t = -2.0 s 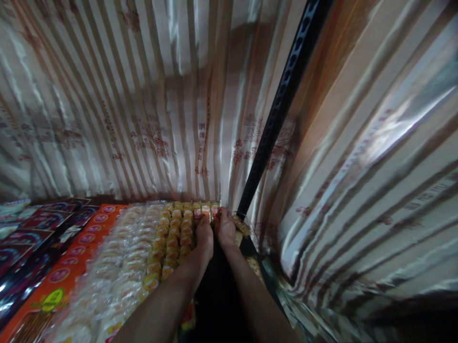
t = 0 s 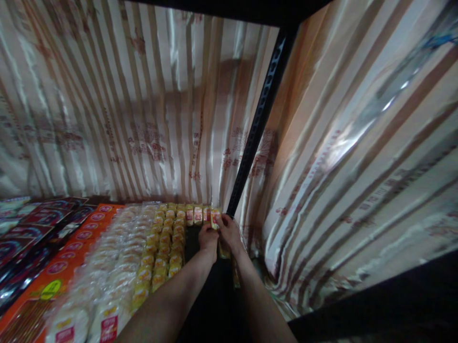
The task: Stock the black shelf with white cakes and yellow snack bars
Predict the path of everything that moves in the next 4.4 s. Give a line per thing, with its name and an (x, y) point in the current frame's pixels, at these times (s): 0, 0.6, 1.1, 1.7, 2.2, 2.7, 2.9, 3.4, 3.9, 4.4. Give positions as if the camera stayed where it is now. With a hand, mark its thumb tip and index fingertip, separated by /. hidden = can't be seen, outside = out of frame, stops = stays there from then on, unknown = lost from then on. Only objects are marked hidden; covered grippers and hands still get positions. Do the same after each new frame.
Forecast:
yellow snack bar with red label: (224, 250) (224, 250) hidden hidden hidden (226, 237) (230, 234) (232, 241) (232, 242) (243, 226)
left hand: (218, 231)/(217, 225) (223, 229)/(224, 222) (211, 224)/(213, 218) (212, 227)/(215, 222) unknown
right hand: (218, 216)/(216, 216) (219, 219)/(222, 219) (217, 219)/(222, 216) (217, 222)/(224, 216) (222, 239)/(224, 235) (223, 235)/(225, 229) (227, 232)/(224, 229) unknown

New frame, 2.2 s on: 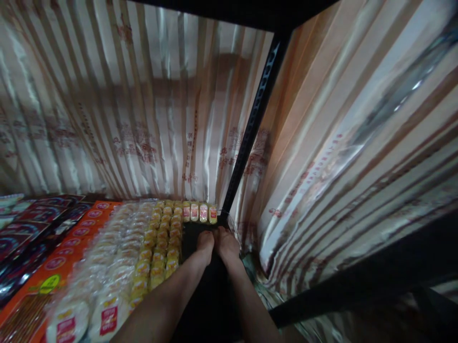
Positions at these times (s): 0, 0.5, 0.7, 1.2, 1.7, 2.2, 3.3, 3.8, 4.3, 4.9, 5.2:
yellow snack bar with red label: hidden (217, 231) (220, 228) (218, 233) (218, 232) (228, 222) (223, 214) (221, 211) (220, 211) stops

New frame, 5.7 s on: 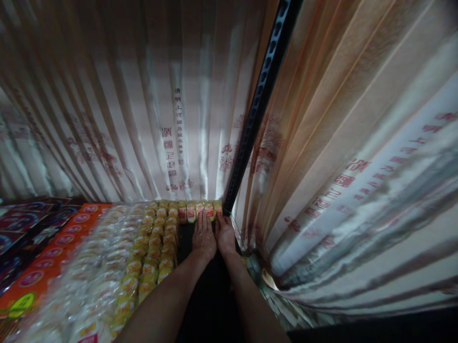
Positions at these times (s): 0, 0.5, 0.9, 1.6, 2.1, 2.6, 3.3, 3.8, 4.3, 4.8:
yellow snack bar with red label: (241, 273) (241, 273) (241, 273) hidden hidden hidden hidden (234, 293) (228, 315) outside
left hand: (209, 231)/(208, 215) (209, 229)/(207, 215) (209, 228)/(208, 214) (208, 227)/(208, 213) (206, 227)/(207, 211) (204, 226)/(207, 212) (208, 228)/(212, 215) (224, 284)/(228, 264) (225, 309)/(225, 278) outside/(216, 299)
right hand: (220, 221)/(216, 213) (218, 222)/(214, 212) (218, 222)/(214, 212) (219, 222)/(215, 212) (219, 222)/(215, 212) (214, 223)/(207, 212) (220, 227)/(213, 217) (237, 276)/(234, 259) (226, 290)/(227, 272) (219, 312)/(221, 294)

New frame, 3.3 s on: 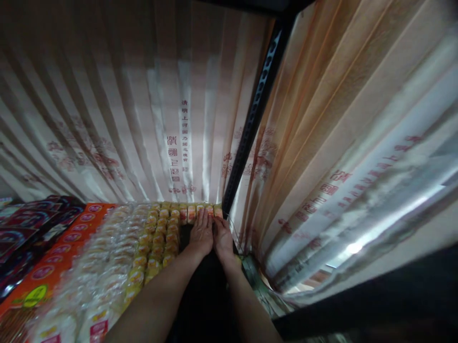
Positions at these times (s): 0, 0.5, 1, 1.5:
yellow snack bar with red label: hidden (228, 271) (222, 270) (210, 275)
left hand: (207, 228)/(211, 216) (221, 279)/(226, 261) (222, 299)/(223, 273) (209, 329)/(215, 289)
right hand: (218, 227)/(211, 218) (234, 272)/(230, 257) (223, 283)/(224, 268) (217, 300)/(219, 286)

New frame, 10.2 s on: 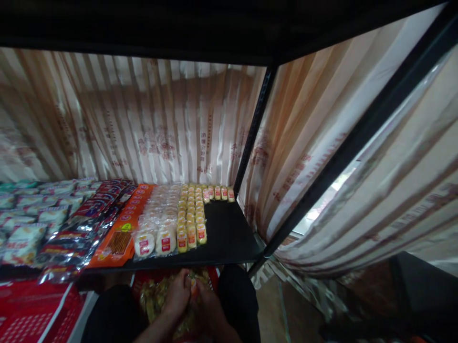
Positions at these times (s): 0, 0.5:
yellow snack bar with red label: (194, 289) (217, 255)
left hand: (187, 279)/(191, 274) (209, 256)/(211, 247)
right hand: (193, 298)/(192, 281) (217, 263)/(218, 250)

